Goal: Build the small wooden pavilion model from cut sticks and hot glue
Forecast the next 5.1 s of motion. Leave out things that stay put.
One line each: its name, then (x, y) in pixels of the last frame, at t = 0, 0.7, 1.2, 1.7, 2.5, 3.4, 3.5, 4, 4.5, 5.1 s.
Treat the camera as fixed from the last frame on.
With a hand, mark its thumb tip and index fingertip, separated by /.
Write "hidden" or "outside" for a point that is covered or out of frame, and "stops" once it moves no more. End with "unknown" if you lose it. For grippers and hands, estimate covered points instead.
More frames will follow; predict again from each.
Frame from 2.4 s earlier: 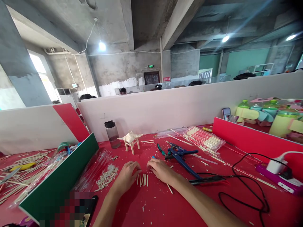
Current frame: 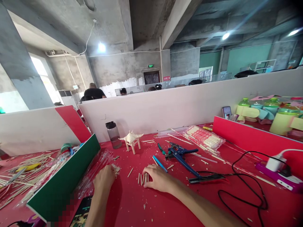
bunch of short wooden sticks: (143, 179) (144, 178) (143, 178) (145, 177) (145, 177) (145, 177) (145, 177) (145, 177) (146, 176) (149, 175)
left hand: (112, 172)/(113, 173) (125, 169)/(126, 169) (139, 183)/(143, 171) (143, 182)/(148, 171) (133, 180)/(139, 176) (138, 181)/(143, 169) (140, 182)/(144, 170) (142, 181)/(145, 171) (142, 182)/(145, 171) (146, 180)/(148, 169)
right hand: (144, 187)/(143, 176) (145, 187)/(143, 175) (147, 184)/(142, 175) (146, 183)/(142, 174) (150, 175)/(145, 170) (149, 180)/(145, 171) (149, 180)/(145, 172) (149, 180)/(145, 173) (147, 184)/(143, 172) (152, 180)/(146, 168)

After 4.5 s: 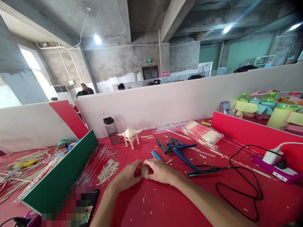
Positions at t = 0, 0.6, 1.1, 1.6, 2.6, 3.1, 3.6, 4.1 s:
left hand: (141, 177)/(144, 166) (145, 175)/(147, 164) (145, 175)/(147, 163) (145, 173)/(146, 163) (145, 174)/(148, 163) (145, 174)/(147, 163) (142, 172)/(144, 161) (148, 169)/(149, 155)
right hand: (146, 178)/(142, 167) (151, 174)/(145, 163) (151, 170)/(147, 162) (161, 152)/(156, 153) (154, 167)/(148, 165) (152, 171)/(146, 167) (151, 164)/(148, 163) (146, 163)/(148, 157)

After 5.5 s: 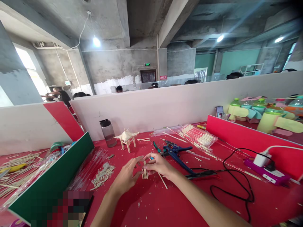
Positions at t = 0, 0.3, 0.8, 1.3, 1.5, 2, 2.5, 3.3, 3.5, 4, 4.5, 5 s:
blue long-handled cutters: (179, 160) (179, 160) (179, 160) (179, 160) (179, 160) (177, 158) (168, 156) (145, 171) stops
short wooden stick: (145, 165) (145, 165) (145, 166) (141, 175) (140, 176) (136, 169) (136, 158) (131, 153) stops
short wooden stick: (144, 165) (144, 165) (144, 166) (139, 176) stops
left hand: (142, 171)/(143, 159) (142, 171)/(144, 160) (143, 171)/(145, 161) (141, 168)/(140, 171) (140, 170)/(138, 174) (137, 162)/(134, 168) (135, 158)/(135, 160) (131, 155)/(133, 153) stops
right hand: (143, 168)/(145, 161) (143, 169)/(144, 161) (142, 170)/(144, 162) (141, 170)/(142, 165) (150, 157)/(149, 155) (173, 167)/(171, 146) (159, 150)/(160, 148) (138, 163)/(140, 168) (139, 164)/(140, 168) (139, 164)/(140, 168) (139, 164)/(140, 169) (141, 162)/(142, 172)

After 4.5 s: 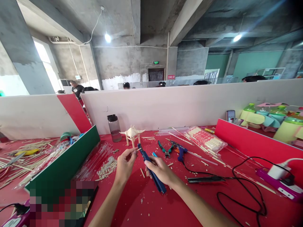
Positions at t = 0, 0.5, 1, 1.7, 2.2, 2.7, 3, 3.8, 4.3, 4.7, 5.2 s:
right hand: (145, 161)/(145, 166) (146, 159)/(146, 168) (147, 159)/(146, 169) (147, 156)/(145, 167) (147, 159)/(146, 169) (146, 160)/(146, 169) (146, 160)/(146, 170) (147, 160)/(147, 171) (147, 161)/(147, 172) (147, 161)/(146, 171) (147, 160)/(145, 169)

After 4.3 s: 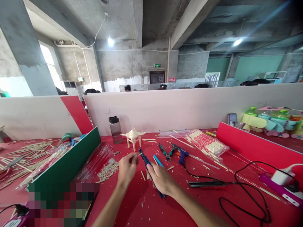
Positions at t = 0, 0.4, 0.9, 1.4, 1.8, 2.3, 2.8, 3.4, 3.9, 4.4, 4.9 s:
blue long-handled cutters: (151, 172) (150, 172) (150, 172) (150, 172) (150, 170) (151, 171) (154, 165) (176, 159) (180, 164) stops
short wooden stick: (138, 154) (139, 155) (139, 155) (139, 156) (138, 153) (138, 154) (140, 153) (139, 156) (137, 162) (141, 174) (145, 169)
left hand: (137, 156)/(140, 155) (138, 156)/(140, 155) (137, 156)/(140, 155) (136, 156)/(139, 159) (136, 154)/(138, 159) (136, 154)/(139, 159) (138, 155)/(141, 156) (141, 157)/(142, 156) (140, 161)/(139, 162) (141, 178)/(143, 177) (143, 178)/(143, 173)
right hand: (148, 164)/(149, 175) (149, 163)/(147, 173) (148, 163)/(146, 172) (147, 163)/(146, 173) (147, 161)/(146, 171) (148, 162)/(148, 171) (152, 157)/(150, 165) (171, 158)/(175, 151) (167, 157)/(169, 149) (148, 174)/(147, 172) (149, 169)/(147, 170)

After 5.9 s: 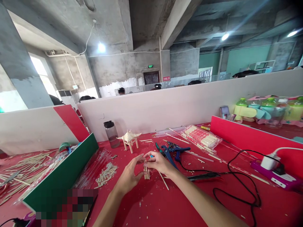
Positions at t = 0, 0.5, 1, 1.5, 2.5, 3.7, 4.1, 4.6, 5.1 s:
short wooden stick: hidden hidden hidden hidden (166, 166) (146, 166) (148, 162) (150, 161) (147, 163)
left hand: (145, 172)/(144, 156) (145, 172)/(145, 156) (146, 172)/(145, 157) (145, 169)/(145, 158) (141, 177)/(143, 168) (145, 166)/(146, 168) (145, 167)/(146, 169) (150, 176)/(151, 166) (148, 168)/(145, 156)
right hand: (143, 165)/(145, 159) (144, 164)/(145, 157) (144, 163)/(145, 158) (146, 159)/(147, 154) (167, 166)/(167, 167) (147, 165)/(147, 166) (146, 160)/(147, 161) (148, 159)/(150, 157) (147, 163)/(147, 157)

